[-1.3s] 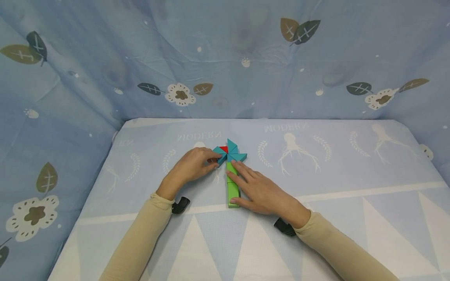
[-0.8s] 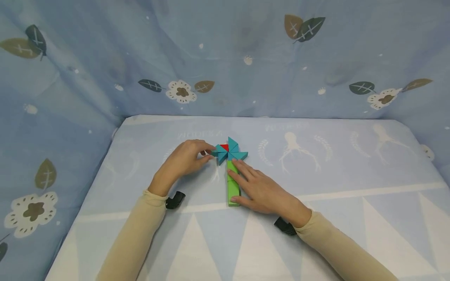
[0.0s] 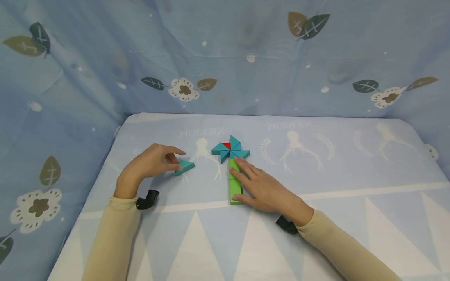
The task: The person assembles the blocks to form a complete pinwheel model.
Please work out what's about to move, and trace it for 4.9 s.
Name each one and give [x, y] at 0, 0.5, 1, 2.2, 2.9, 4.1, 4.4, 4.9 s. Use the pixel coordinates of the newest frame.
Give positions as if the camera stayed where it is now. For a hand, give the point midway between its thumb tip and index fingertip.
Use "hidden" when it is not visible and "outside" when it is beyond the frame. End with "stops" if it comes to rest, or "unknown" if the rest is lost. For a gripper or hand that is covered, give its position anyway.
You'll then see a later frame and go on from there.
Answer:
teal triangular block: [184, 167] [193, 167] [198, 166] [212, 170] [218, 172] [226, 166] stops
left hand: [180, 163] [188, 167] [191, 163] [207, 175] [213, 176] [222, 174] stops

